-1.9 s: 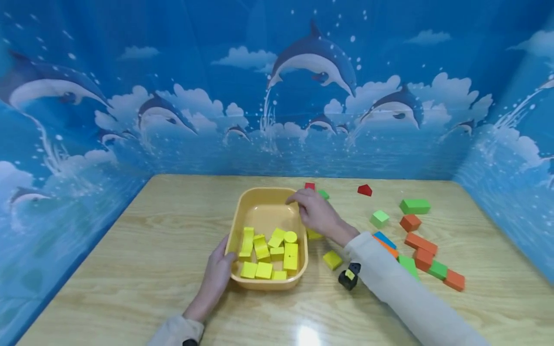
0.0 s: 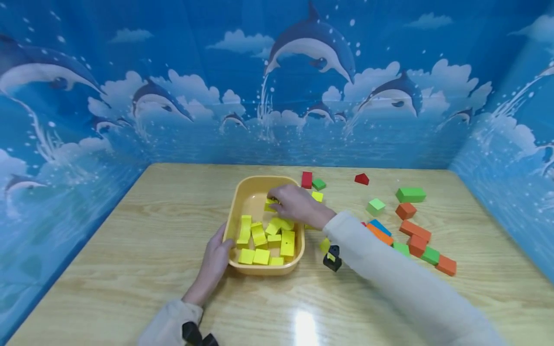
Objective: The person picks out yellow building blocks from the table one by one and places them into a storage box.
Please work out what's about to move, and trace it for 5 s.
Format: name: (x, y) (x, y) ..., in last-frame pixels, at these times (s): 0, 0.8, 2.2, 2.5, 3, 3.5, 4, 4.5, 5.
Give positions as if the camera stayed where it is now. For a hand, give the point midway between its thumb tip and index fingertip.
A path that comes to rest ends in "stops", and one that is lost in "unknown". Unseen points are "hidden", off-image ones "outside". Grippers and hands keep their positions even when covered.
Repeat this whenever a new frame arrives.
yellow rectangular block: (273, 207) (250, 219) stops
yellow cube block: (318, 197) (318, 197) (318, 197) (316, 198) (314, 202) (309, 180) (287, 209) stops
right hand: (268, 205) (253, 218) (278, 191) (312, 194) (310, 203) (302, 183) (285, 211) (283, 215) (283, 216)

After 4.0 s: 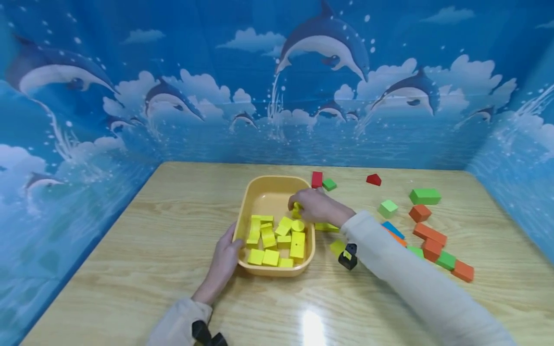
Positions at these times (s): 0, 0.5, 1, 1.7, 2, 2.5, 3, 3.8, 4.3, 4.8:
flat yellow square block: (338, 248) (338, 248) (338, 248) (338, 248) (338, 248) (336, 252) (304, 204) (281, 208) (282, 210) (285, 211)
right hand: (295, 212) (293, 215) (293, 216) (302, 204) (332, 239) (333, 255) (297, 207) (276, 211) (277, 207) (280, 200)

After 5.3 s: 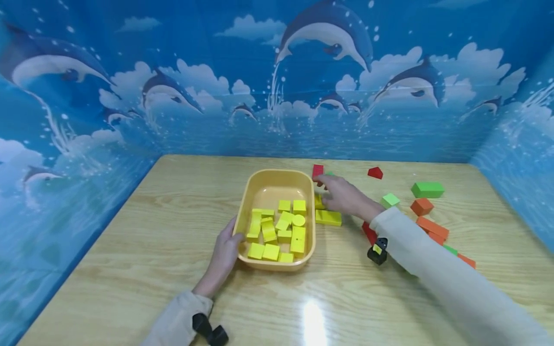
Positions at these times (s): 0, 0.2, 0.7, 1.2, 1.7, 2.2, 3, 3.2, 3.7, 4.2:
yellow cylinder block: (319, 202) (319, 201) (318, 201) (312, 171) (273, 202) (272, 204) (261, 205) stops
long yellow block: (329, 218) (329, 218) (329, 218) (329, 218) (329, 218) (329, 218) (329, 218) (330, 227) (329, 227) (323, 189)
right hand: (314, 189) (316, 199) (312, 204) (307, 173) (269, 202) (270, 205) (314, 205) (324, 221) (327, 226) (319, 191)

